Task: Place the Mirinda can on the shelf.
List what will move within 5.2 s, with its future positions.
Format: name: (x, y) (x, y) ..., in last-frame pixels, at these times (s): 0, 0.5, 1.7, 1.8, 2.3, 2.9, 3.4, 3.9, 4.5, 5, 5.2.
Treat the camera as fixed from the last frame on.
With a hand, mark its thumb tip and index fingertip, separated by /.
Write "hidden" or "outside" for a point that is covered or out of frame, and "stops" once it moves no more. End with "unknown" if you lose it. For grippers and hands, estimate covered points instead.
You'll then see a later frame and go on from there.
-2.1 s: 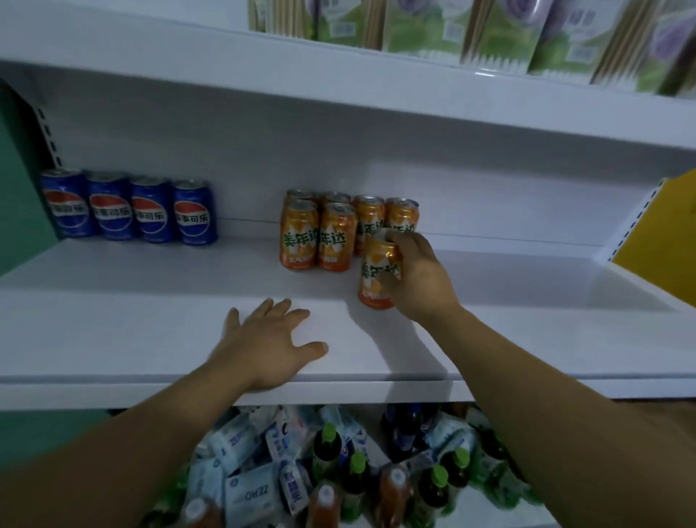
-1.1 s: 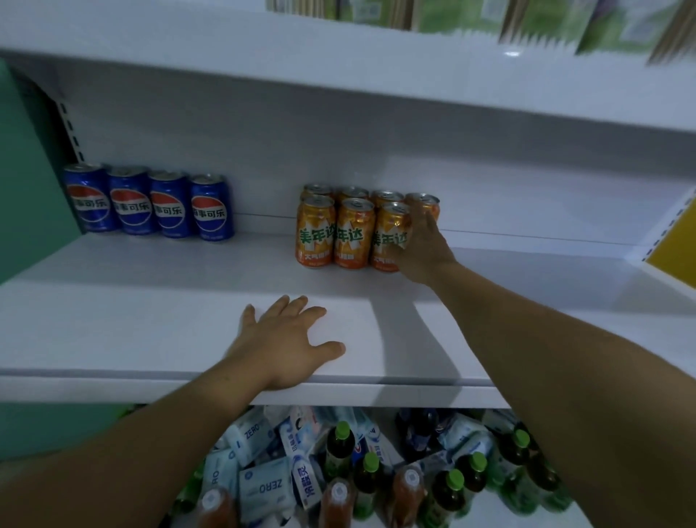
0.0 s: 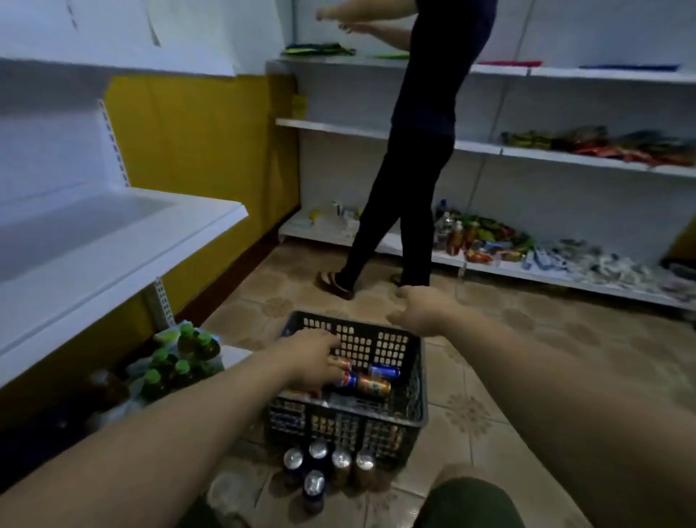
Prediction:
orange Mirinda can: hidden (390, 392) (355, 354) (345, 332) (198, 224) outside outside outside outside outside outside
left hand: (347, 373)/(340, 342) (352, 388)/(347, 381) (358, 374)/(355, 352) (350, 356)/(344, 330) (215, 271)/(194, 234) outside outside outside outside outside outside
right hand: (384, 312)/(397, 288) (393, 374)/(399, 370) (353, 346)/(364, 325) (343, 323)/(358, 300) (181, 187)/(207, 156) outside outside outside outside outside outside

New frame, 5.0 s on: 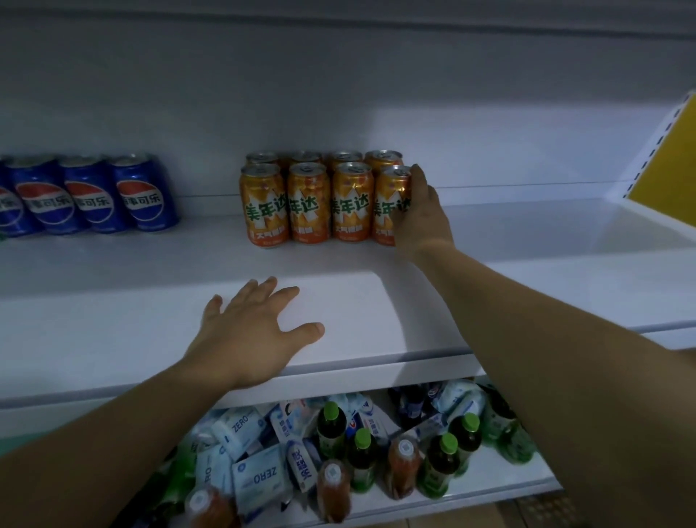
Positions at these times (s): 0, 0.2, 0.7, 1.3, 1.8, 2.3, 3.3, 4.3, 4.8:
orange Mirinda can: outside outside outside outside outside outside outside outside (248, 293)
left hand: (319, 318)/(297, 278) (320, 319)/(297, 278) (336, 323)/(309, 275) outside outside outside outside (630, 314)/(596, 231) (274, 271)/(251, 211)
right hand: (397, 206)/(415, 164) (397, 207)/(419, 162) (452, 240)/(477, 199) outside unknown

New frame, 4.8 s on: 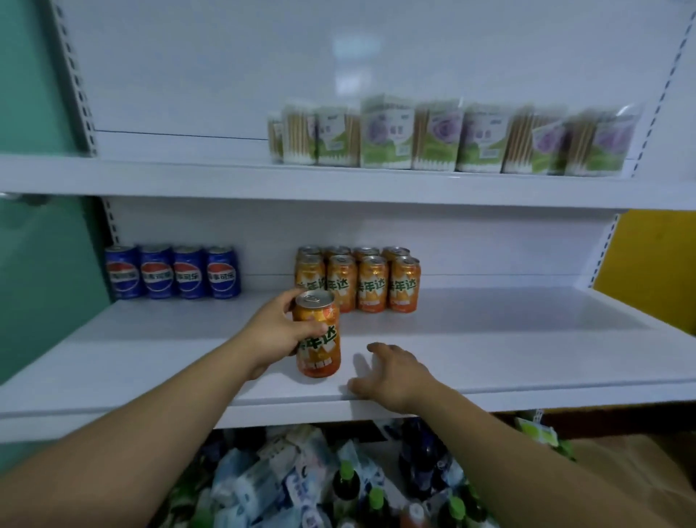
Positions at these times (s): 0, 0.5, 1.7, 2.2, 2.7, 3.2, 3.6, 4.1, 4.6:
orange Mirinda can: (318, 334) (306, 332) (310, 296) stops
left hand: (328, 325)/(312, 288) (321, 354)/(297, 296) (322, 326)/(293, 297) (466, 412)/(455, 359) outside outside outside outside outside
right hand: (345, 378)/(368, 339) (340, 376)/(355, 352) (342, 374)/(357, 354) (544, 367)/(562, 352) outside outside outside outside outside

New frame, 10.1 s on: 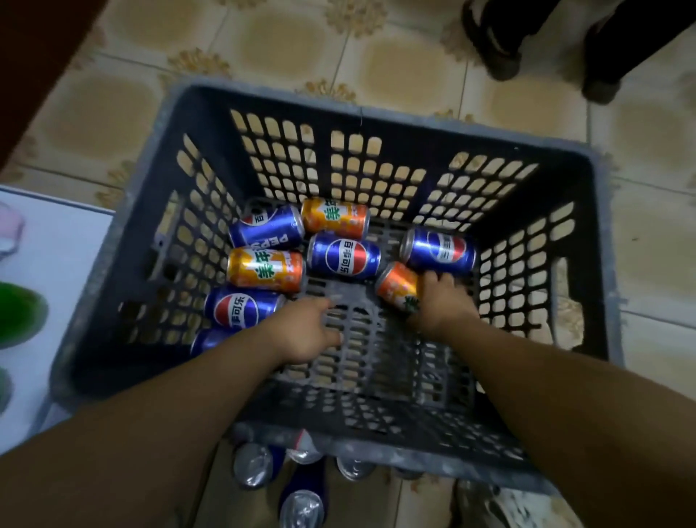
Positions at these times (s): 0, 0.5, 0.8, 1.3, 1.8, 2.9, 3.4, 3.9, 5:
orange Mirinda can: (400, 287) (197, 313) hidden hidden hidden hidden hidden hidden hidden
left hand: (346, 331)/(335, 293) (227, 514)/(158, 179) unknown

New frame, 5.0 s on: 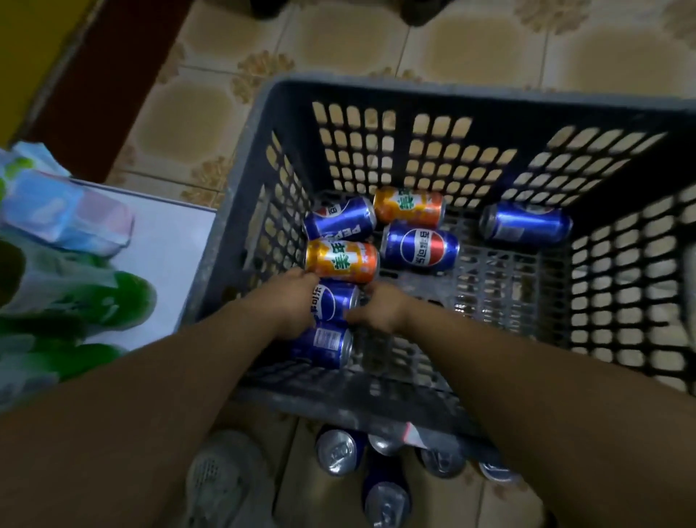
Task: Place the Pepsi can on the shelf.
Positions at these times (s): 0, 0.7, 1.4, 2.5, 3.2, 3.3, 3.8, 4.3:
blue Pepsi can: (332, 302) (350, 270) hidden hidden hidden hidden hidden hidden
left hand: (314, 319)/(320, 275) (338, 252)/(324, 238) unknown
right hand: (340, 319)/(350, 298) (394, 275)/(396, 280) unknown

